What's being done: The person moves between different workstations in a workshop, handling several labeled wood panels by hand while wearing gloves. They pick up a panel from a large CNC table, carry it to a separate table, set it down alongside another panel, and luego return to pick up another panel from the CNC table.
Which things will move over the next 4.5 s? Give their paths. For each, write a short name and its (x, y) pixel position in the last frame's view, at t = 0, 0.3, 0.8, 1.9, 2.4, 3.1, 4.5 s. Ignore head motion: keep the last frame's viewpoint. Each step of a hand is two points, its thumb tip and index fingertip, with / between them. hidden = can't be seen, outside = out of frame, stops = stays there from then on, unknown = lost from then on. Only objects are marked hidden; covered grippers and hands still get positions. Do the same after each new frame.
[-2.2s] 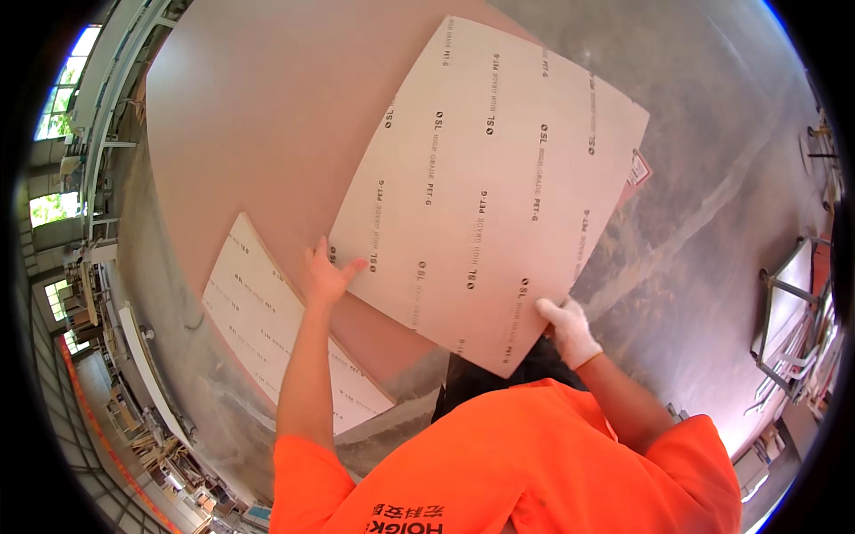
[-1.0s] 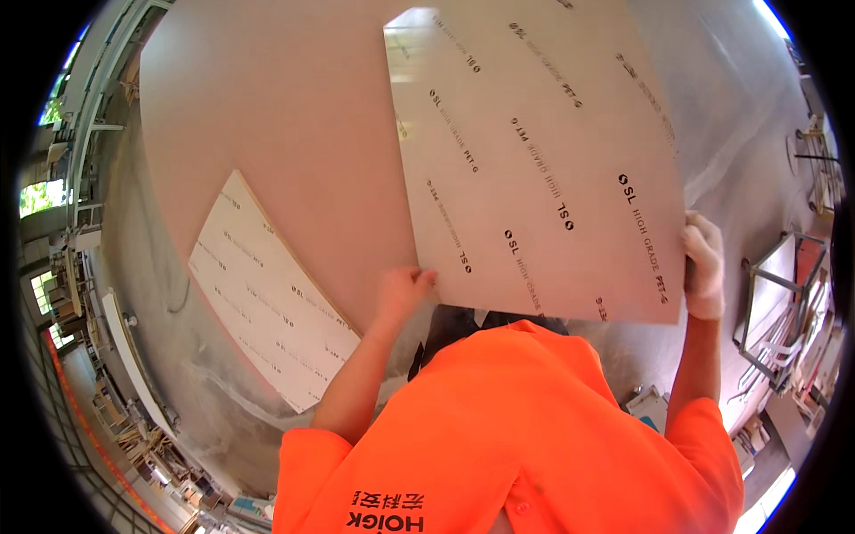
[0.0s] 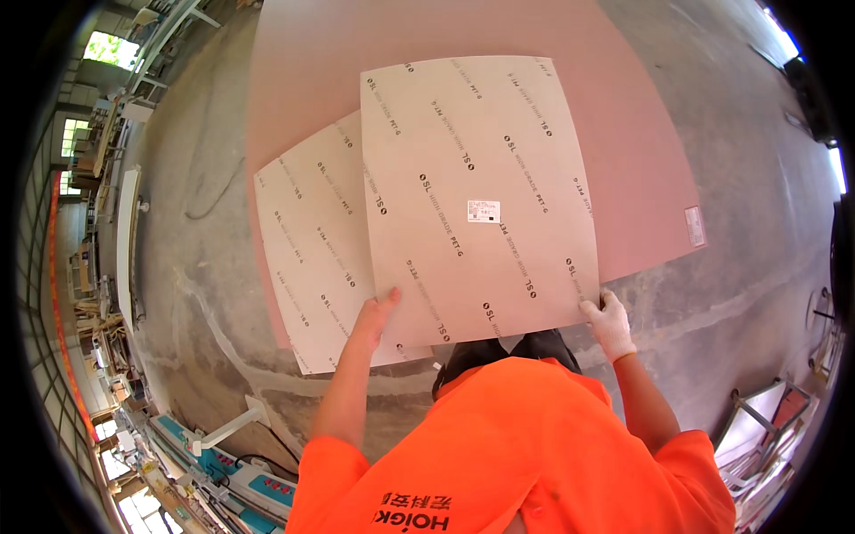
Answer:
white film-covered wood panel: (478, 198) (491, 197) (501, 196) (503, 193) (500, 194) (499, 193) (509, 193)
small white label sticker: (484, 211) (484, 211) (484, 211) (516, 214) (513, 215) (511, 214) (509, 207)
left hand: (396, 286)/(397, 292) (425, 287)/(426, 301) (492, 229)/(492, 226) (505, 210)/(512, 212) (501, 211)/(508, 212) (505, 206)/(510, 206) (521, 211)/(493, 218)
right hand: (584, 302)/(593, 295) (604, 292)/(606, 288) (605, 294)/(607, 287) (604, 295)/(603, 291) (603, 294)/(602, 290) (602, 295)/(600, 290) (586, 335)/(600, 303)

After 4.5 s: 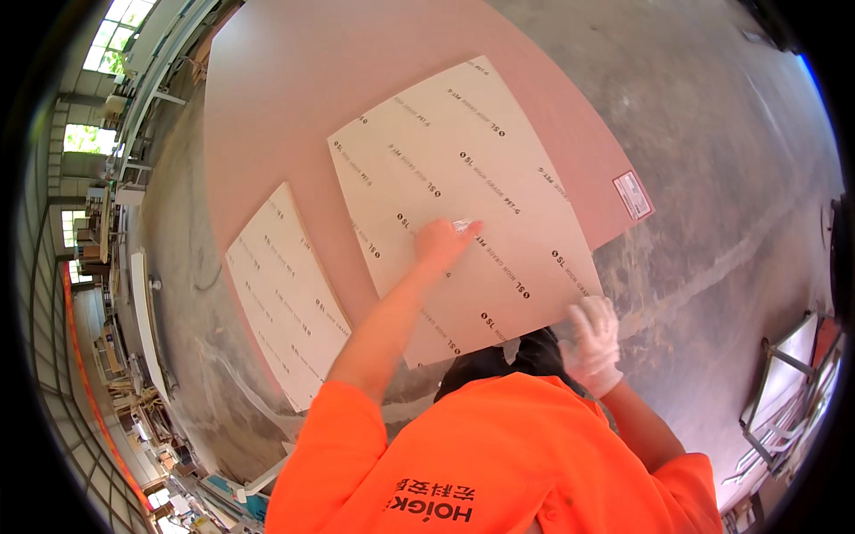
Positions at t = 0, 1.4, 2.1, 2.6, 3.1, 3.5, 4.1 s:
white film-covered wood panel: (461, 211) (445, 188) (443, 202) (436, 215) (436, 219) (441, 207) (316, 285)
left hand: (476, 227)/(452, 240) (429, 241)/(442, 230) (452, 249)/(468, 235) (414, 262)/(430, 246) (387, 303)/(407, 302) (367, 307)/(387, 319) (293, 359)/(308, 366)
right hand: (572, 341)/(576, 307) (521, 286)/(453, 266) (523, 316)/(473, 301) (528, 323)/(488, 312) (523, 328)/(501, 307) (553, 207)/(546, 212) (380, 276)/(385, 276)

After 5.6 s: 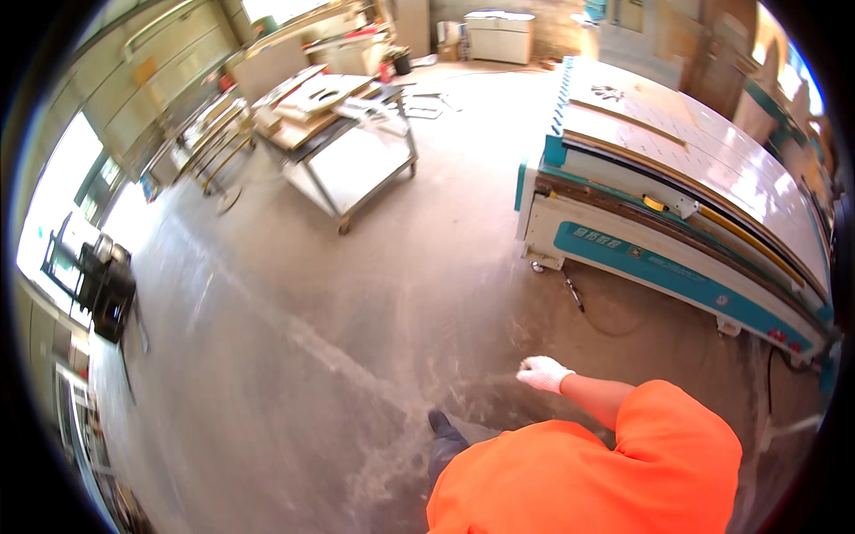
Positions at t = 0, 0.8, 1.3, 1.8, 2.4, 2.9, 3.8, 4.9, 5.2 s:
white film-covered wood panel: hidden (707, 122) (707, 122) (707, 122) (707, 122) (707, 122) (699, 119) (656, 82) (623, 74)
left hand: (426, 515)/(427, 518) (375, 273)/(371, 278) (410, 139)/(410, 143) (435, 109)/(432, 114) (529, 60)/(528, 63) (618, 77)/(618, 79) (677, 112)/(681, 118) (657, 85)/(654, 92) (658, 95)/(656, 103)
right hand: (520, 378)/(523, 377) (473, 172)/(474, 178) (516, 104)/(520, 110) (554, 76)/(558, 78) (579, 80)/(588, 81) (577, 75)/(584, 75) (603, 76)/(607, 77) (645, 87)/(640, 96) (580, 65)/(573, 71)

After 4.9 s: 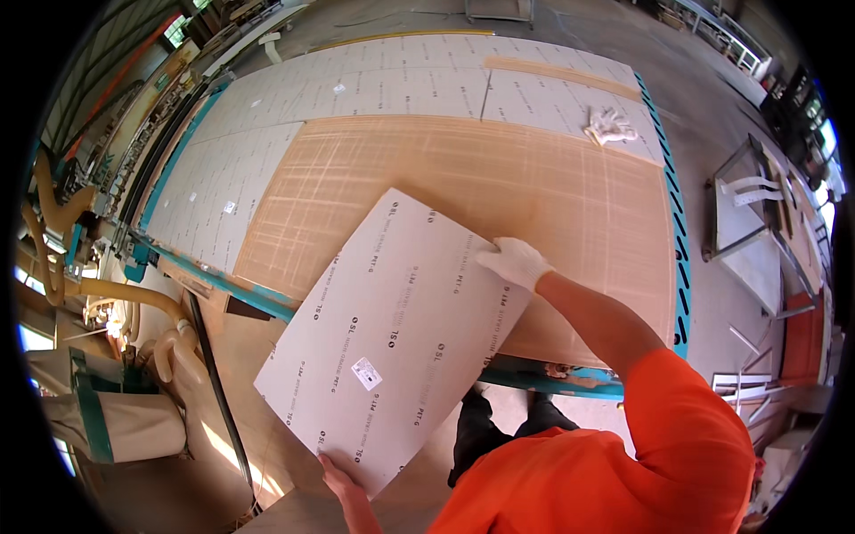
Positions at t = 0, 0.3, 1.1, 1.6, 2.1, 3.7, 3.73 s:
white film-covered wood panel: (390, 340) (547, 314) (603, 302) (601, 297) (599, 309) (584, 287) (582, 286)
left hand: (319, 454)/(335, 451) (373, 359)/(377, 366) (553, 296)/(541, 268) (542, 302)/(532, 277) (538, 297)/(532, 270) (522, 330)/(512, 306) (523, 331)/(514, 307)
right hand: (479, 255)/(493, 256) (661, 316)/(659, 324) (655, 254)/(668, 234) (700, 268)/(710, 263) (677, 271)/(692, 248) (496, 223)/(494, 197) (495, 227)/(492, 200)

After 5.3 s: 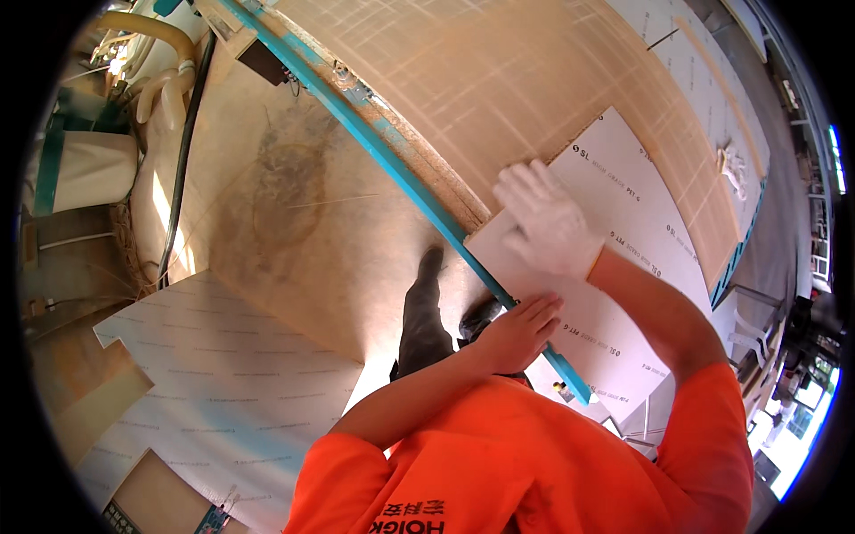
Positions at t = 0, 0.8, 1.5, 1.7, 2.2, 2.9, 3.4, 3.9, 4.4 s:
white film-covered wood panel: (608, 260) (604, 278) (614, 292) (616, 287) (612, 277) (610, 276) (605, 273) (601, 266) (601, 266)
left hand: (547, 342)/(556, 317) (530, 207)/(546, 181) (569, 280)/(588, 257) (567, 281)/(587, 256) (565, 284)/(583, 263) (393, 213)/(376, 188) (418, 217)/(416, 213) (317, 277)/(328, 277) (348, 261)/(355, 267)
right hand: (493, 243)/(480, 213) (583, 352)/(626, 353) (641, 406)/(659, 412) (640, 400)/(663, 396) (678, 289)/(699, 282) (489, 289)/(512, 243) (657, 382)/(676, 388) (392, 287)/(398, 232) (679, 314)/(700, 316)

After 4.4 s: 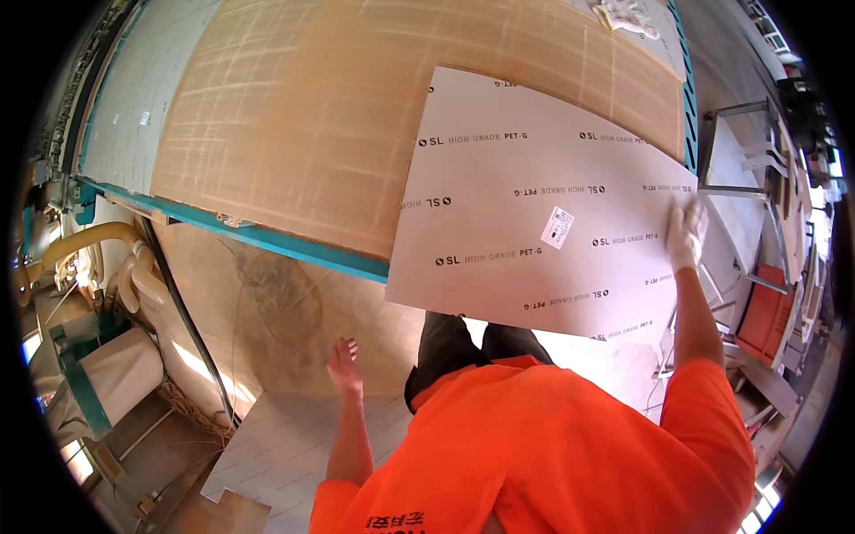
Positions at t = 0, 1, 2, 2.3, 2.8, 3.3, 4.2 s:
white film-covered wood panel: (548, 211) (552, 216) (566, 110) (541, 223) (551, 233) (543, 235) (551, 232)
left hand: (338, 339)/(350, 338) (360, 257)/(359, 250) outside/(391, 12) (440, 108)/(398, 131) (491, 245)/(480, 209) (489, 250)/(479, 215) (488, 250)/(480, 217)
right hand: (664, 198)/(688, 185) (664, 320)/(669, 310) (745, 168)/(730, 171) (691, 217)/(683, 226) (652, 176)/(667, 154) (556, 147)/(569, 110) (621, 171)/(637, 138)

